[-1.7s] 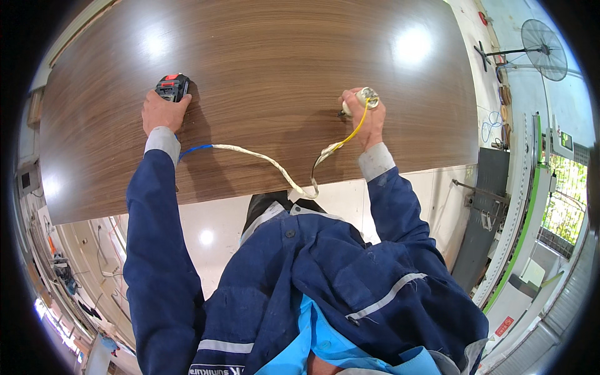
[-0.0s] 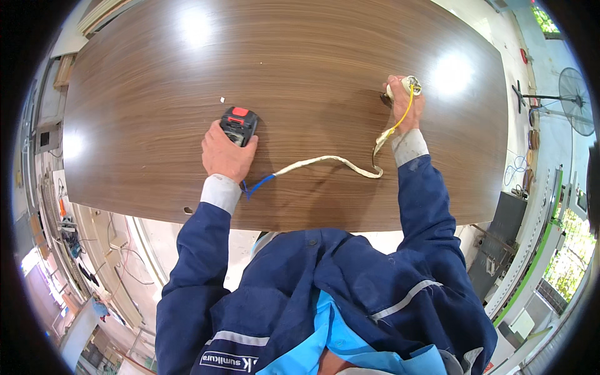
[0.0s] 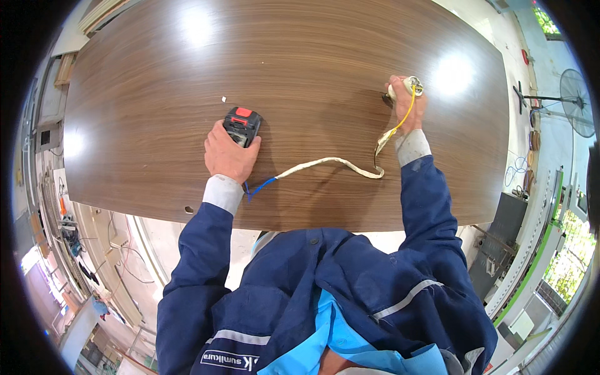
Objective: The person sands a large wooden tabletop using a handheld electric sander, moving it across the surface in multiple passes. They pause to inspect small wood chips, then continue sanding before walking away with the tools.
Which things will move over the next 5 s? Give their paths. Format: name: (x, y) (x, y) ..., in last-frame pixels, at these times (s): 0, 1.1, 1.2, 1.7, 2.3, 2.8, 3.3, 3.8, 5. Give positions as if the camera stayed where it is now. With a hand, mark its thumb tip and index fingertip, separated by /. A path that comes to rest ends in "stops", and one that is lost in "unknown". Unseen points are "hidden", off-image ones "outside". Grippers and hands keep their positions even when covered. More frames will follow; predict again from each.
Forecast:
small cream motor tool with wires: (406, 88) (439, 98) (445, 103) (452, 103) (446, 90) (349, 14) (306, 11) stops
larger white chip: (224, 98) (224, 98) (224, 98) (224, 98) (203, 82) (185, 68) (188, 68) hidden (184, 73)
smaller white chip: hidden hidden (212, 92) (212, 92) hidden hidden (185, 69) hidden hidden
left hand: (257, 139)/(222, 123) (221, 87)/(214, 89) (188, 88)/(187, 93) (199, 109)/(191, 108) (209, 93)/(204, 92) (183, 74)/(190, 62) (186, 74)/(192, 62) (188, 73)/(190, 62) (176, 75)/(189, 66)
right hand: (394, 77)/(394, 78) (435, 86)/(433, 84) (440, 91)/(436, 89) (453, 91)/(443, 90) (451, 78)/(436, 76) (370, 3)/(339, 6) outside/(297, 7) stops

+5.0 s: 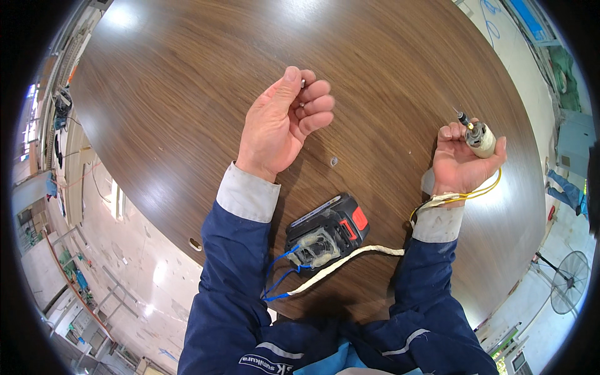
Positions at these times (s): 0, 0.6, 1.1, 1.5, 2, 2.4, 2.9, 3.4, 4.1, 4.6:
larger white chip: (303, 82) (311, 81) (310, 79) (305, 80) (300, 81) (298, 77) (323, 133) stops
left hand: (288, 74)/(315, 74) (305, 86)/(314, 68) (300, 78)/(314, 71) (293, 75)/(310, 71) (296, 87)/(305, 61) (291, 95)/(299, 55) (256, 67)/(246, 52) (281, 79)/(277, 69) (311, 151)/(293, 126) (315, 157)/(281, 131)

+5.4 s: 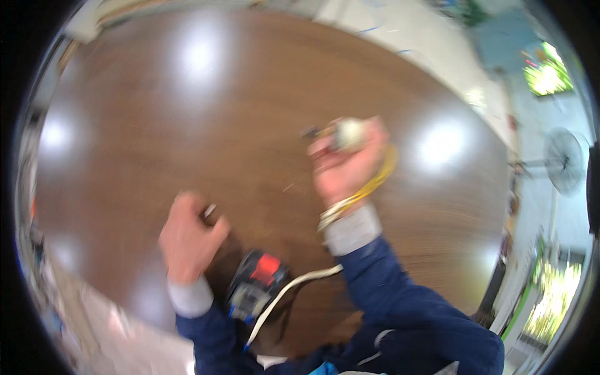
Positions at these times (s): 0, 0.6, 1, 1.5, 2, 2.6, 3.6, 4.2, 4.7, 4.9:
small cream motor tool with wires: (348, 135) (362, 128) (346, 136) (343, 136) (342, 136) (359, 129) (362, 127) (364, 125) (345, 137) (346, 137)
smaller white chip: hidden (180, 191) hidden hidden hidden (162, 183) (174, 168) stops
left hand: (214, 221)/(197, 214) (175, 193)/(171, 185) (158, 187)/(159, 187) (162, 186)/(164, 186) (164, 189)/(164, 184) (164, 184)/(157, 172) (205, 190)/(192, 192) (213, 201)/(210, 200) (193, 192)/(191, 193) (188, 192)/(185, 196)
right hand: (378, 122)/(351, 125) (384, 114)/(348, 116) (375, 121)/(349, 124) (368, 123)/(340, 126) (367, 122)/(340, 127) (381, 115)/(346, 118) (385, 112)/(351, 114) (385, 110)/(350, 111) (371, 122)/(348, 126) (369, 123)/(343, 129)

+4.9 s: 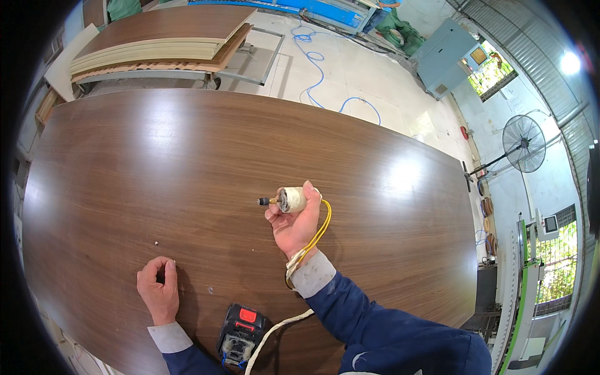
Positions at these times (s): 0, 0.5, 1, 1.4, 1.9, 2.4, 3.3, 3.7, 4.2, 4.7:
small cream motor tool with wires: (292, 200) (291, 199) (297, 193) (301, 188) stops
larger white chip: (187, 273) (187, 273) (187, 273) (187, 273) (181, 261) (187, 263) (210, 288) stops
left hand: (168, 262)/(166, 266) (168, 264)/(165, 261) (175, 264)/(172, 259) (171, 265)/(164, 243) (185, 262)/(176, 257) (189, 267)/(184, 263) (200, 288)/(195, 280) (209, 295)/(204, 290) (209, 297)/(200, 283) (153, 246)/(146, 240)
right hand: (310, 183)/(289, 193) (307, 184)/(289, 190) (318, 177)/(297, 186) (316, 171)/(289, 182) stops

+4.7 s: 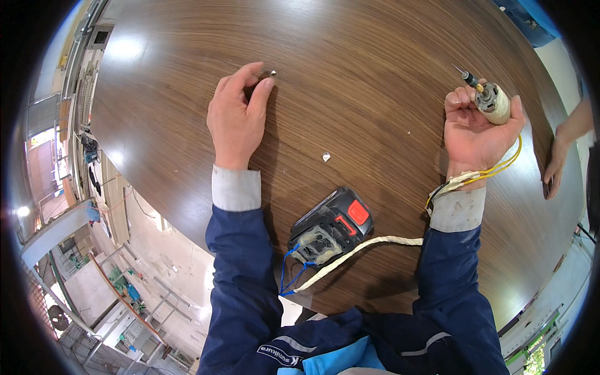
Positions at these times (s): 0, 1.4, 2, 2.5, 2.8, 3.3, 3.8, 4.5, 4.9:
smaller white chip: (273, 72) (325, 157) stops
left hand: (269, 79)/(260, 70) (318, 150)/(307, 138) (322, 148)/(308, 128) (323, 147)/(306, 125) (324, 147)/(307, 125) (318, 145)/(303, 124) (320, 146)/(304, 124) (328, 150)/(307, 122) (323, 139)/(305, 121)

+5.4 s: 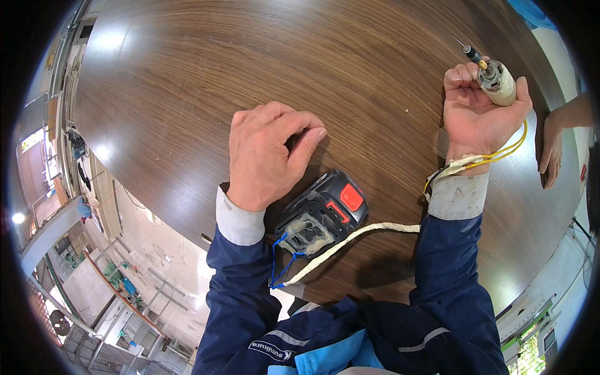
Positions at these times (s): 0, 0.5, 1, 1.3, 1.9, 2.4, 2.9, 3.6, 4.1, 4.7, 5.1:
small cream motor tool with wires: (496, 82) (496, 82) (496, 82) (497, 82) (493, 82) (492, 82) (491, 81) (485, 78) (504, 167) (423, 348) (438, 345)
left hand: (319, 132)/(314, 129) (294, 125)/(298, 123) (304, 132)/(302, 129) (309, 132)/(303, 128) (306, 133)/(300, 129) (306, 133)/(303, 129) (311, 124)/(295, 118) (289, 140)/(289, 117) (306, 143)/(324, 111) (295, 178)/(299, 146) (292, 196)/(282, 160)
right hand: (518, 82)/(483, 61) (519, 83)/(483, 61) (520, 84)/(482, 61) (519, 84)/(483, 62) (517, 83)/(480, 61) (518, 83)/(481, 61) (516, 82)/(479, 61) (508, 78)/(477, 62) (531, 172)/(512, 151) (437, 358)/(434, 343) (449, 358)/(449, 343)

